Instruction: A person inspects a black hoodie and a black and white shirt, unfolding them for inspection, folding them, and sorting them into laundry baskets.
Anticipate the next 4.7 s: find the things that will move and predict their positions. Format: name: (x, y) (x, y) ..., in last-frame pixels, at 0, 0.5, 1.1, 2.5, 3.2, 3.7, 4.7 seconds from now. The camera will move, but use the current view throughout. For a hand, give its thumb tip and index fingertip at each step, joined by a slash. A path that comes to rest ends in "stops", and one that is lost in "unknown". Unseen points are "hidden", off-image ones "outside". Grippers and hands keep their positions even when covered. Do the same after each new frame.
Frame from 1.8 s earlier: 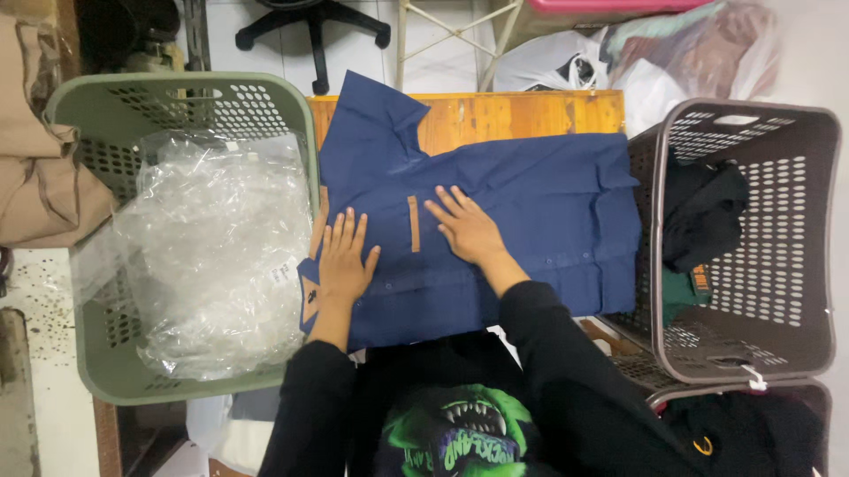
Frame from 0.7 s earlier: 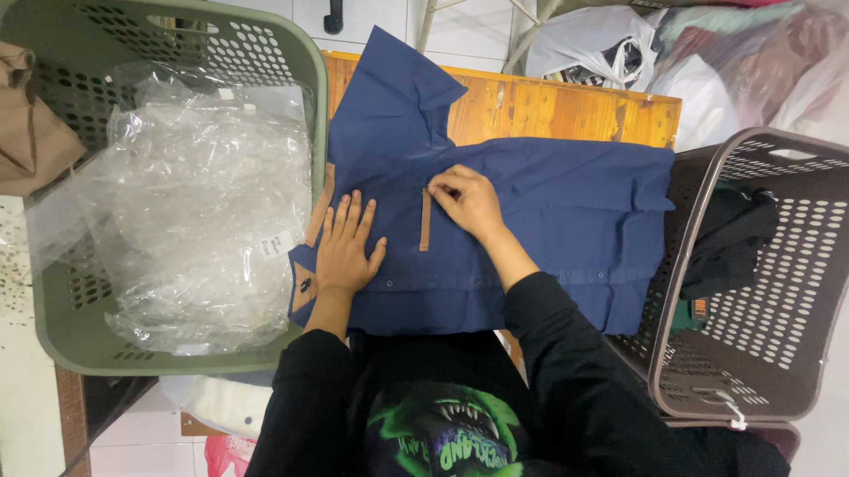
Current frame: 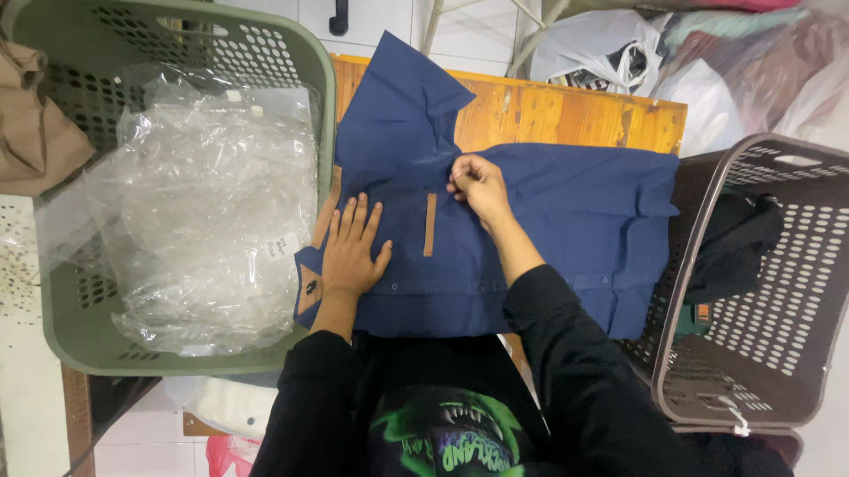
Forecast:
navy shirt with tan trim: (488, 245) (486, 242) (484, 243) (485, 203) (501, 219) stops
left hand: (390, 242)/(381, 203) (388, 241)/(379, 202) (387, 242)/(378, 204) (437, 289)/(418, 232) (431, 304)/(421, 253) (435, 302)/(425, 254) (435, 295)/(417, 251)
right hand: (456, 170)/(454, 172) (427, 190)/(426, 186) (479, 166)/(483, 149) (549, 300)/(571, 274) (580, 314)/(595, 300) (593, 311)/(620, 285) (598, 308)/(618, 287)

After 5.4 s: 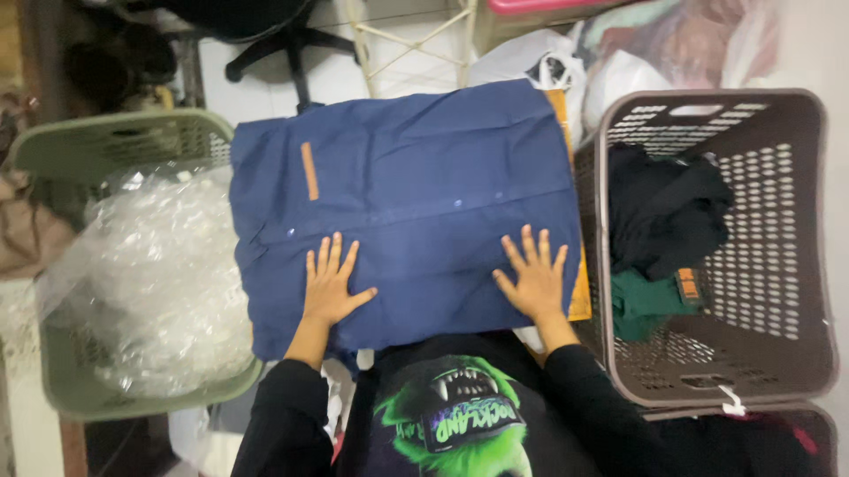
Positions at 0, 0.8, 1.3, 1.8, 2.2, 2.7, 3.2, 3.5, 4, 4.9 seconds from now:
navy shirt with tan trim: (405, 219) (411, 227) (364, 297) (367, 438) (406, 252) (417, 235) (403, 219) (407, 218) (409, 212) (414, 208)
left hand: (375, 293)/(357, 244) (326, 341)/(328, 360) (232, 397)/(218, 428) (113, 339)/(10, 259) (281, 225)/(262, 192) (353, 304)/(333, 270) (365, 310)/(347, 275) (374, 341)/(355, 298) (389, 332)/(382, 297) (393, 319)/(394, 317)
right hand: (496, 273)/(504, 240) (550, 336)/(513, 303) (587, 353)/(575, 344) (735, 343)/(714, 306) (557, 203)/(600, 160) (526, 277)/(543, 246) (518, 312)/(531, 280) (520, 340)/(539, 292) (526, 276)/(555, 261) (493, 290)/(507, 259)

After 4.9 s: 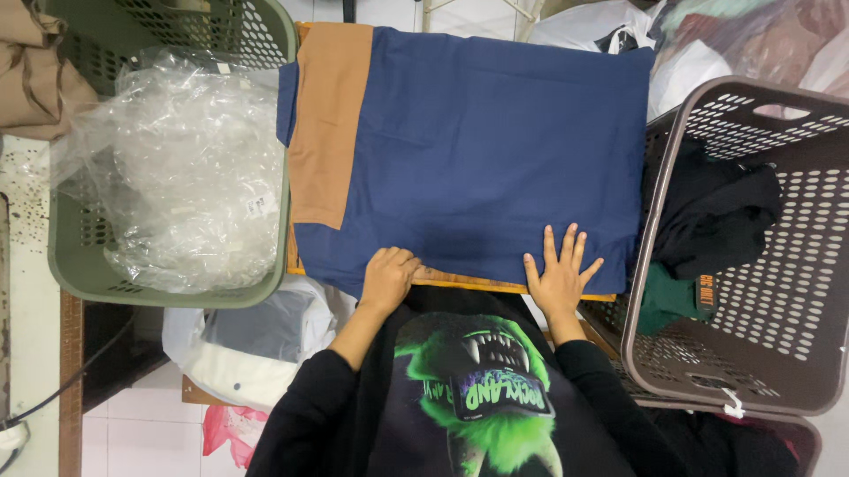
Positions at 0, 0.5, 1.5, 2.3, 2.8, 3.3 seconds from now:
navy shirt with tan trim: (464, 156) (467, 159) (449, 184) (440, 228) (454, 268) (456, 194)
left hand: (419, 266)/(420, 264) (283, 273)/(256, 245) (341, 309)/(324, 276) (322, 327)/(326, 311) (291, 210)/(272, 151) (371, 289)/(359, 243)
right hand: (527, 256)/(548, 228) (528, 260)/(547, 231) (533, 324)/(518, 279) (533, 362)/(527, 351) (639, 224)/(706, 176) (523, 313)/(532, 273)

